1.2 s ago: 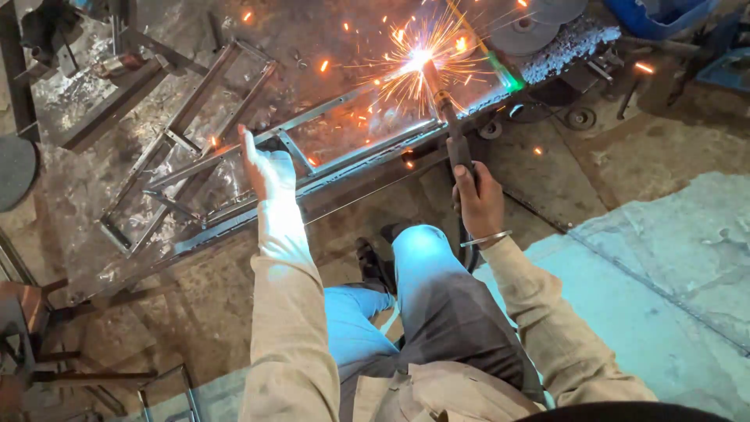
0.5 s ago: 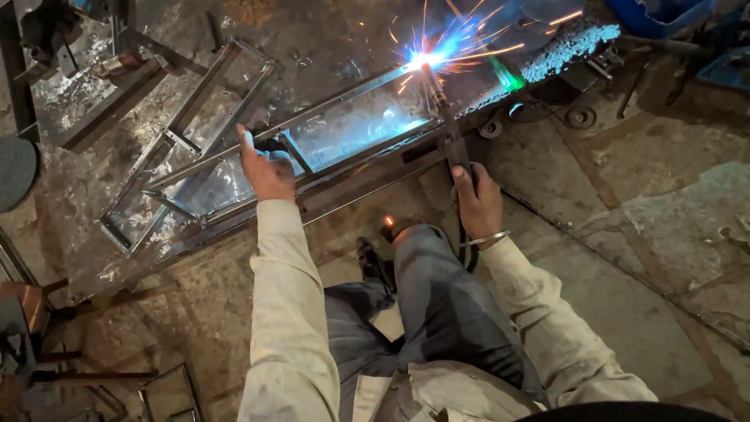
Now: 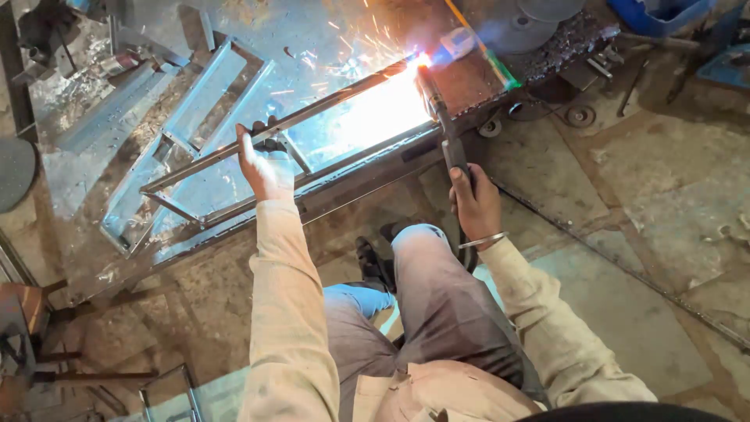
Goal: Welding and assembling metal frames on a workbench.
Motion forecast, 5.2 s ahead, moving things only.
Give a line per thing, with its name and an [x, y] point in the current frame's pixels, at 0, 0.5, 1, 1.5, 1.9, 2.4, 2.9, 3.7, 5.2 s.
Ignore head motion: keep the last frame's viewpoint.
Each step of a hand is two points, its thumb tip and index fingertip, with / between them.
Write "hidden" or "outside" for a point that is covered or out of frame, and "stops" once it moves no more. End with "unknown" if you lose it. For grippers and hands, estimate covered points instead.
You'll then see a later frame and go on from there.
long rectangular steel frame: [294, 151] [291, 149] [284, 150] [288, 154] [288, 153] [287, 153] [287, 155] [289, 156] [293, 209]
welding torch: [454, 147] [471, 161] [459, 186] [460, 186] [460, 186] [461, 187] [461, 189] [471, 188] [462, 221]
left hand: [238, 129]/[246, 122] [231, 122]/[243, 116] [225, 123]/[239, 114] [232, 126]/[242, 119] [233, 125]/[244, 117] [232, 127]/[241, 118] [230, 128]/[240, 120] [229, 129]/[244, 126] [311, 176]/[323, 176]
right hand: [454, 170]/[452, 173] [474, 182]/[470, 194] [464, 207]/[462, 212] [463, 205]/[461, 217] [464, 206]/[462, 216] [465, 207]/[463, 215] [465, 208]/[463, 218] [475, 210]/[471, 212] [470, 234]/[468, 236]

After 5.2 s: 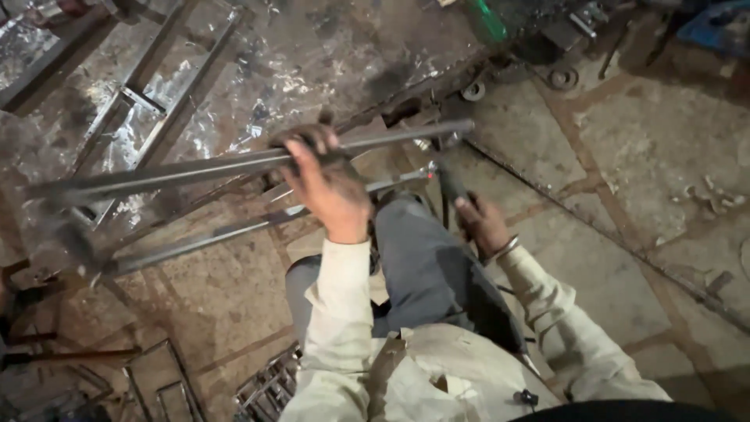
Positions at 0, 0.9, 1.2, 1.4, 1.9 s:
long rectangular steel frame: [275, 188] [276, 199] [307, 198] [309, 196] [296, 194]
left hand: [295, 149]/[307, 148] [230, 202]/[281, 207] [302, 262]/[326, 273] [291, 249]/[321, 264] [260, 236]/[294, 250]

